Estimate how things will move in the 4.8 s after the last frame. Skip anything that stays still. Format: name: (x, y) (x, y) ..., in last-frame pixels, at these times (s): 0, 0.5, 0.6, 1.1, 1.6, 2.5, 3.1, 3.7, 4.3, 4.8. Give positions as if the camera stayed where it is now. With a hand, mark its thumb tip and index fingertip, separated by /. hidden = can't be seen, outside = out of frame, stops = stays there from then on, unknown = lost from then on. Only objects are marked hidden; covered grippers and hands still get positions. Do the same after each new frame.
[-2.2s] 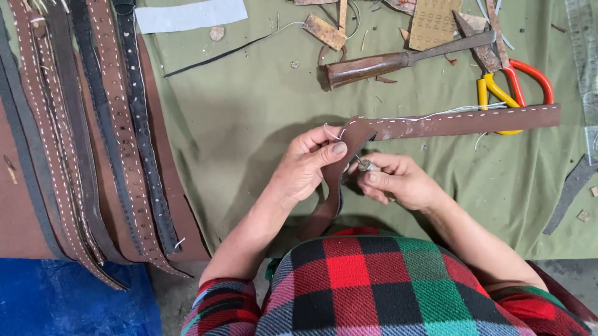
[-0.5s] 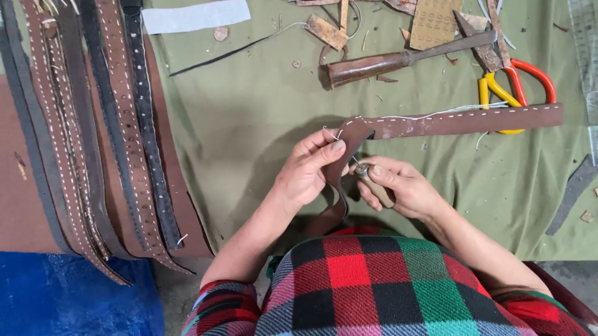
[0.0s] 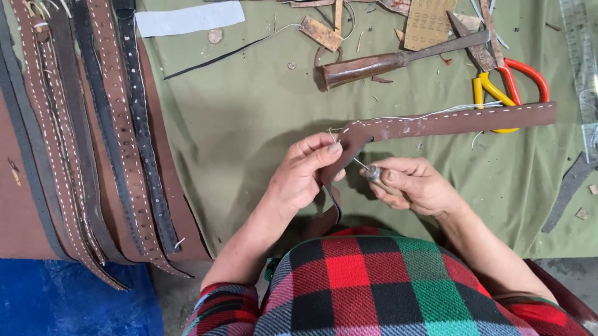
brown leather strap with white stitching: (374, 130) (373, 129) (373, 129) (370, 130) (371, 136) (368, 133) (358, 129) (364, 143) (360, 136) (361, 139)
awl with pale wooden handle: (376, 175) (368, 169) (365, 171) (358, 167) (360, 169) (357, 169) (359, 173) (359, 179) (364, 173) (359, 171)
left hand: (339, 147)/(341, 147) (352, 147)/(336, 124) (361, 158)/(329, 110) (335, 125)/(337, 112) (337, 125)/(340, 111) (337, 130)/(331, 118) (331, 129)/(332, 114) (334, 145)/(336, 129) (331, 132)/(337, 130) (333, 135)/(340, 132)
right hand: (387, 175)/(371, 165) (369, 170)/(360, 164) (362, 171)/(356, 166) (360, 171)/(349, 164) (354, 179)/(351, 157) (350, 178)/(348, 160) (351, 182)/(355, 163) (352, 189)/(357, 168) (365, 176)/(354, 169) (350, 182)/(350, 161)

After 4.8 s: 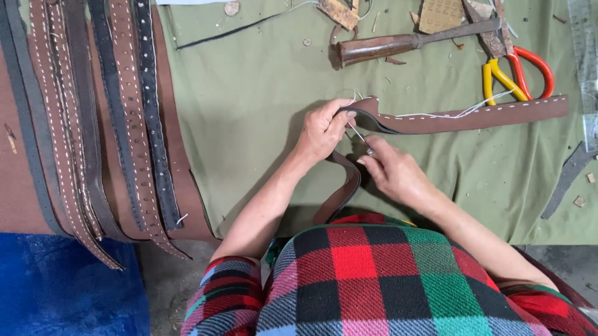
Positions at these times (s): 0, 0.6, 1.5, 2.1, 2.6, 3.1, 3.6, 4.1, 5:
brown leather strap with white stitching: (376, 117) (378, 108) (374, 74) (371, 77) (360, 66) (358, 67) (347, 58) (409, 99) (374, 69)
awl with pale wooden handle: (371, 151) (380, 151) (377, 124) (378, 127) (377, 140) (346, 89) (377, 68) (359, 73) (340, 97)
white thread: (443, 116) (443, 116) (440, 86) (430, 89) (334, 77) (402, 81) (346, 84) (440, 94) (348, 74)
left hand: (349, 111)/(355, 109) (352, 105)/(358, 101) (342, 70)/(340, 74) (338, 71)/(329, 84) (325, 62)/(319, 78) (331, 66)/(318, 84) (335, 69)/(319, 89) (330, 64)/(320, 83) (335, 65)/(332, 79)
right hand: (362, 162)/(361, 142) (383, 143)/(366, 137) (379, 119)/(367, 113) (369, 135)/(370, 115) (364, 153)/(365, 136) (340, 96)/(343, 77) (347, 83)/(361, 72) (340, 95)/(343, 83) (342, 107)/(351, 101)

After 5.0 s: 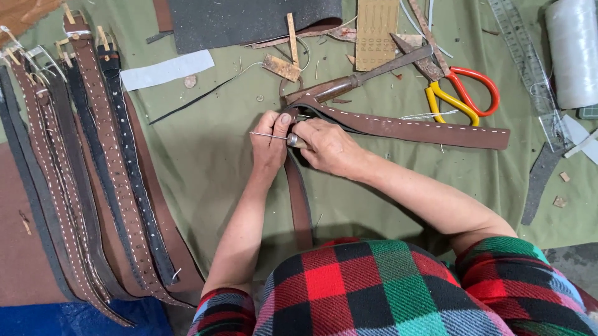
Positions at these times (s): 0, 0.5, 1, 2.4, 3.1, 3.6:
brown leather strap with white stitching: (322, 110) (323, 112) (323, 108) (334, 105) (335, 113) (325, 170)
awl with pale wooden handle: (295, 141) (295, 169) (412, 154) (397, 109) (430, 87) (359, 165)
white thread: (301, 119) (297, 139) (347, 131) (375, 141) (375, 141) hidden
left hand: (285, 114)/(287, 125) (287, 114)/(293, 129) (286, 116)/(288, 130) (288, 114)/(291, 124) (304, 128)/(305, 120) (295, 164)/(307, 170)
right hand: (300, 149)/(306, 143) (298, 183)/(291, 170) (391, 177)/(394, 156) (391, 124)/(395, 97) (422, 102)/(423, 72) (353, 175)/(357, 183)

